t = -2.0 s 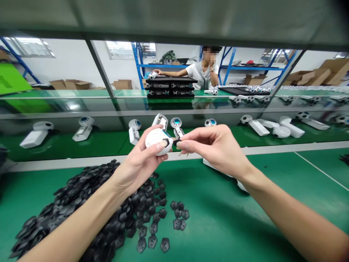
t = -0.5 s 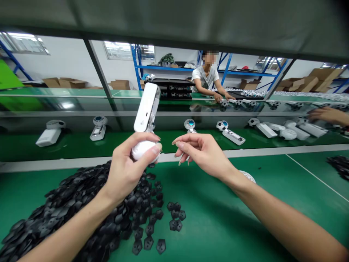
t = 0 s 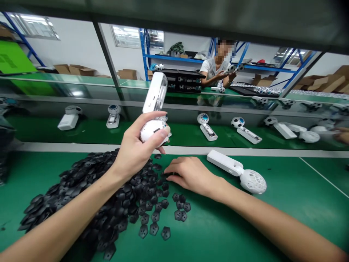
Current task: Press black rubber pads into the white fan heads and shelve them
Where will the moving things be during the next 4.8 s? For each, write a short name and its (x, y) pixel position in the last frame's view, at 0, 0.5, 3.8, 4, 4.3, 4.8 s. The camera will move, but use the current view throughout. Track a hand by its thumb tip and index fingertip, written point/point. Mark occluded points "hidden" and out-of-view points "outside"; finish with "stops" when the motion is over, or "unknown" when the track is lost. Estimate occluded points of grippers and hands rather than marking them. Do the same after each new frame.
white soccer-ball handheld fan: (155, 113) (154, 104) (169, 139) (174, 122) (219, 130) (219, 130)
white soccer-ball handheld fan: (113, 116) (113, 116) (113, 116) (113, 116) (113, 116) (165, 109)
left hand: (170, 129)/(164, 116) (154, 118)/(144, 107) (163, 134)/(165, 135) (175, 121)/(175, 121) (182, 119)/(178, 118) (165, 109)/(164, 112)
right hand: (168, 179)/(164, 176) (169, 175)/(171, 182) (171, 152)/(174, 158) (170, 160)/(172, 163) (169, 165)/(169, 167) (171, 163)/(169, 164)

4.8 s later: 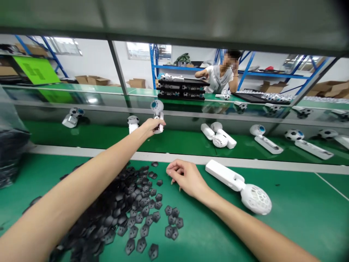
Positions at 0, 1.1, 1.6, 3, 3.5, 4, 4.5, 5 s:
white soccer-ball handheld fan: (158, 116) (100, 139) (134, 152) (142, 158) (135, 157) (131, 155) (140, 151) (150, 167)
black pentagonal rubber pad: hidden hidden hidden hidden hidden (161, 195) (169, 155) (168, 153)
left hand: (167, 116)/(165, 118) (166, 121)/(158, 124) (173, 138)/(164, 135) (176, 145)/(171, 136) (173, 140)/(167, 133) (173, 141)/(167, 131) (164, 131)/(161, 132) (167, 128)/(167, 140)
right hand: (168, 171)/(165, 172) (171, 170)/(169, 175) (180, 144)/(180, 140) (183, 139)/(186, 136) (165, 197)/(164, 198) (164, 197)/(163, 197) (165, 162)/(166, 157) (167, 154)/(168, 155)

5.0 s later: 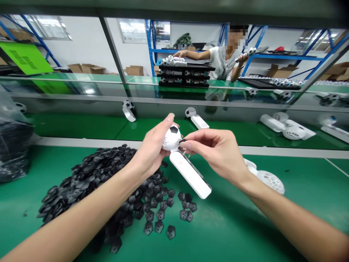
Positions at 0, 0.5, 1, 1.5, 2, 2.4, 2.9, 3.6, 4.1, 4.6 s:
white soccer-ball handheld fan: (180, 155) (184, 161) (180, 164) (179, 168) (172, 137) (173, 137) (167, 138) (169, 140) (171, 152) (167, 161)
black pentagonal rubber pad: (182, 142) (181, 147) (182, 152) (181, 150) hidden hidden hidden hidden hidden hidden
black pentagonal rubber pad: hidden hidden hidden hidden hidden (166, 192) (178, 159) (185, 142) hidden hidden
left hand: (178, 116)/(177, 129) (182, 115)/(180, 133) (190, 121)/(182, 137) (191, 115)/(183, 137) (192, 125)/(182, 126) (193, 128)/(185, 126) (177, 121)/(176, 126) (173, 120)/(178, 138) (183, 147)/(184, 149) (181, 159)/(181, 162)
right hand: (180, 143)/(182, 144) (178, 149)/(184, 150) (172, 157)/(191, 150) (175, 148)/(188, 143) (170, 190)/(171, 193) (169, 193)/(168, 194) (173, 164)/(177, 162) (178, 151)/(187, 143) (173, 165)/(188, 159) (171, 176)/(187, 160)

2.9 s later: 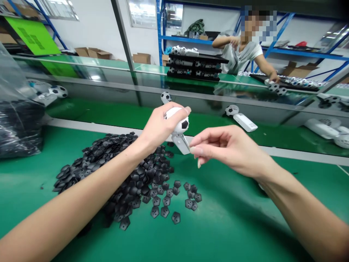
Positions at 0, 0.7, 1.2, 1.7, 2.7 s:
white soccer-ball handheld fan: (178, 127) (183, 129) (186, 141) (183, 149) (227, 85)
black pentagonal rubber pad: (191, 148) (203, 131) hidden hidden hidden
left hand: (192, 110)/(188, 116) (191, 107)/(191, 128) (199, 137)/(199, 139) (199, 148)/(197, 152) unknown
right hand: (187, 153)/(189, 151) (198, 139)/(203, 134) (192, 153)/(203, 149) (191, 163)/(201, 151) (239, 87)/(190, 99)

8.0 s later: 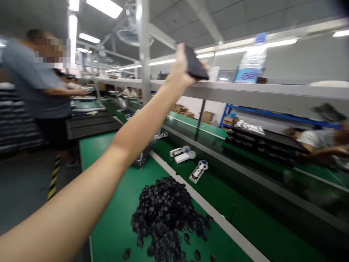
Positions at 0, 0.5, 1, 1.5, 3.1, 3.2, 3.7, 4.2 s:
white soccer-ball handheld fan: hidden hidden outside outside (233, 200) (235, 206) (228, 207) (233, 225)
black pentagonal rubber pad: hidden hidden outside outside outside outside outside (260, 230)

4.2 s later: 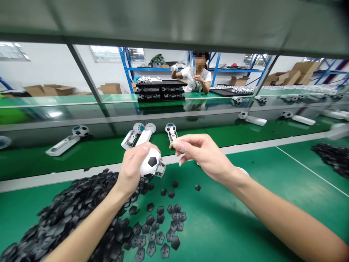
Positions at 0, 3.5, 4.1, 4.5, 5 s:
white soccer-ball handheld fan: (152, 162) hidden (142, 139) (151, 139) (160, 143)
black pentagonal rubber pad: (197, 187) hidden (175, 152) (166, 154) (165, 158)
right hand: (169, 146)/(170, 150) (212, 187)/(206, 197) (177, 155)/(172, 158) (161, 160)/(170, 158) (158, 165)/(170, 163)

